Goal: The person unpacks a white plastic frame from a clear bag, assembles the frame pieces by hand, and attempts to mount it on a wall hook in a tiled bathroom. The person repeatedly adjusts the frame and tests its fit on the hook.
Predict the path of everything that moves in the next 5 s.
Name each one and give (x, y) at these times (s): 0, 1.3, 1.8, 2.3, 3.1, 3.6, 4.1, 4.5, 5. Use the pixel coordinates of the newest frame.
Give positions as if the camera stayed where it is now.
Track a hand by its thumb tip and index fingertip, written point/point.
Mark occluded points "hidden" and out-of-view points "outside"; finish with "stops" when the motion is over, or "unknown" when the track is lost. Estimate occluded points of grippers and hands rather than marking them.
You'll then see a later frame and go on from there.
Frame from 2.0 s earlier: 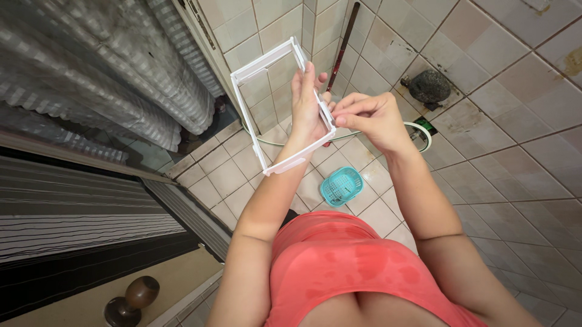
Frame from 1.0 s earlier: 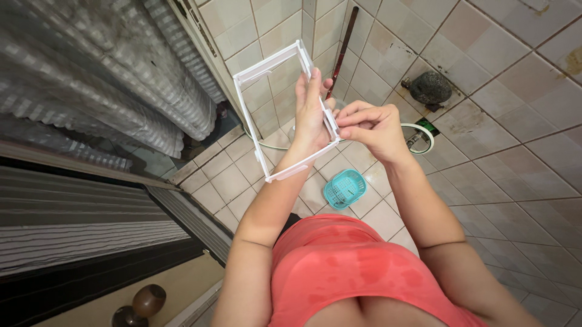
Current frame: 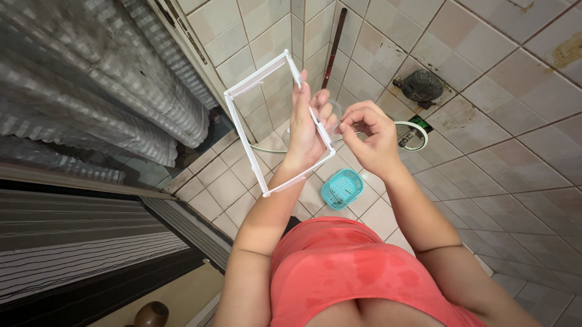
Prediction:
white rectangular plastic frame: (279, 123) (269, 127) (269, 138) (279, 143) (297, 161) (326, 159) (336, 169) (336, 164) (319, 162)
left hand: (303, 85)/(305, 69) (286, 89)/(287, 72) (293, 108)/(286, 94) (299, 129)/(293, 120) (317, 148)/(317, 139) (358, 150)/(365, 137) (376, 166)/(386, 147) (375, 159)/(383, 136) (351, 152)/(362, 142)
right hand: (343, 127)/(345, 126) (345, 134)/(342, 136) (361, 178)/(363, 181) (337, 194)/(336, 196) (328, 153)/(329, 151) (361, 147)/(367, 142) (381, 159)/(386, 154) (383, 153)/(384, 151) (385, 132)/(387, 133)

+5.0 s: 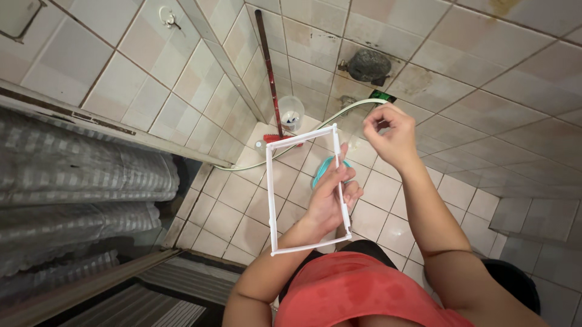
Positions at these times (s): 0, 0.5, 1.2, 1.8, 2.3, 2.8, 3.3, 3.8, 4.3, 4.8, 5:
white rectangular plastic frame: (307, 190) (276, 181) (273, 173) (189, 173) (180, 241) (134, 229) (116, 146) (183, 67) (174, 83) (182, 83) (191, 77)
left hand: (339, 166)/(346, 145) (294, 154)/(289, 139) (278, 146)/(274, 143) (169, 126)/(127, 145) (128, 192)/(69, 247) (88, 180)/(25, 236) (68, 90)/(2, 139) (112, 86)/(129, 72) (135, 94)/(115, 91) (140, 97)/(134, 105) (155, 96)/(151, 107)
right hand: (368, 122)/(370, 122) (348, 168)/(354, 171) (340, 170)/(341, 170) (263, 130)/(241, 134) (198, 146)/(189, 169) (151, 134)/(155, 164) (124, 66)/(125, 99) (169, 4)/(171, 30) (163, 27)/(171, 44) (174, 37)/(182, 53) (174, 32)/(183, 44)

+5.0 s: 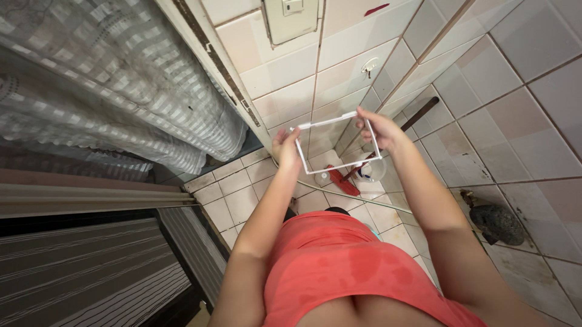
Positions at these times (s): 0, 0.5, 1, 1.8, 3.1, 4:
white rectangular plastic frame: (337, 143) (348, 131) (333, 130) (295, 159) (267, 197) (272, 203)
left hand: (297, 129)/(283, 128) (309, 121)/(294, 119) (293, 130)/(271, 130) (250, 164)/(230, 165) (243, 204)/(225, 203) (249, 209)/(234, 207)
right hand: (360, 108)/(357, 118) (373, 103)/(368, 108) (371, 95)/(364, 96) (349, 110)/(347, 95) (313, 195)/(314, 190) (309, 183)/(312, 172)

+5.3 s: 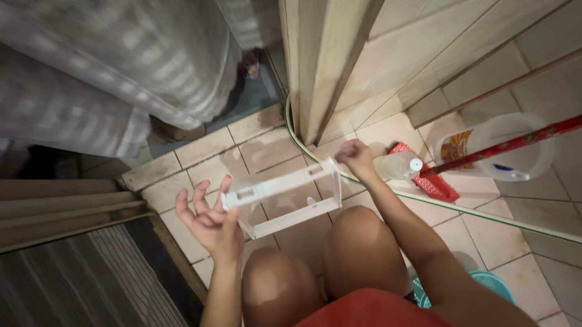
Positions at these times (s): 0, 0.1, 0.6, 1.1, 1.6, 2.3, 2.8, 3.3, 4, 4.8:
white rectangular plastic frame: (284, 198) (287, 199) hidden hidden hidden hidden hidden hidden outside outside
clear square adhesive pad: (346, 155) (363, 146) hidden hidden hidden hidden hidden hidden hidden hidden
left hand: (237, 207)/(185, 189) (239, 209)/(173, 186) unknown
right hand: (340, 156)/(346, 147) (360, 155)/(368, 139) unknown

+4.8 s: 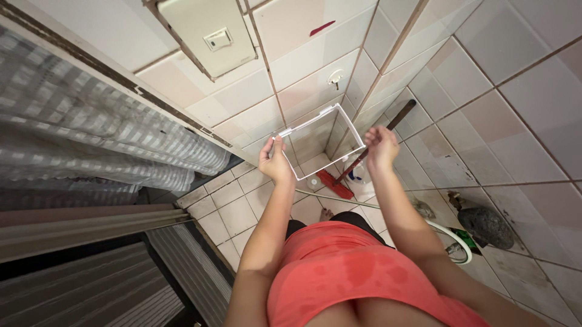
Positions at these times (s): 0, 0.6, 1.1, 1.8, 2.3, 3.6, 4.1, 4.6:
white rectangular plastic frame: (322, 142) (327, 139) (330, 138) (332, 140) (335, 139) (333, 127) stops
clear square adhesive pad: (326, 109) (337, 105) (340, 104) hidden hidden hidden hidden hidden
left hand: (278, 139)/(273, 138) (290, 134)/(286, 134) (293, 134)/(289, 134) (298, 136)/(293, 133) (299, 136)/(295, 129) (296, 123)/(296, 123) stops
right hand: (374, 128)/(371, 123) (341, 115)/(335, 115) (342, 108)/(338, 109) (346, 110)/(341, 109) (345, 109)/(340, 110) (342, 95)/(338, 99) stops

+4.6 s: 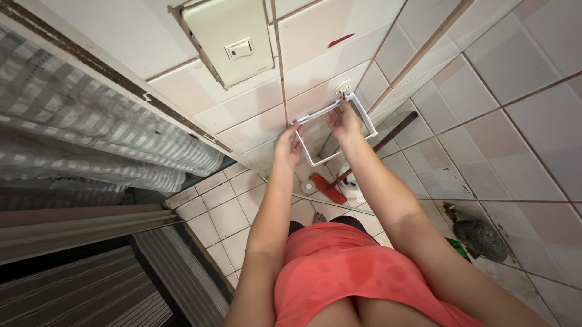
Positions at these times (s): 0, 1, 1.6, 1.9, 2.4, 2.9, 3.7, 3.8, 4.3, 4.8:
left hand: (296, 124)/(295, 123) (294, 123)/(294, 122) (294, 121)/(293, 121) (293, 122)/(293, 121) (293, 122)/(292, 121) (293, 122)/(292, 121) (292, 122)/(287, 122) (291, 129)/(277, 134) (307, 119)/(308, 115) (304, 124)/(305, 112)
right hand: (343, 98)/(340, 100) (343, 97)/(340, 94) (343, 94)/(339, 97) (342, 94)/(338, 98) (342, 93)/(338, 97) (342, 94)/(338, 96) (343, 95)/(338, 98) (343, 95)/(338, 98) (346, 95)/(341, 96) (367, 90)/(342, 95)

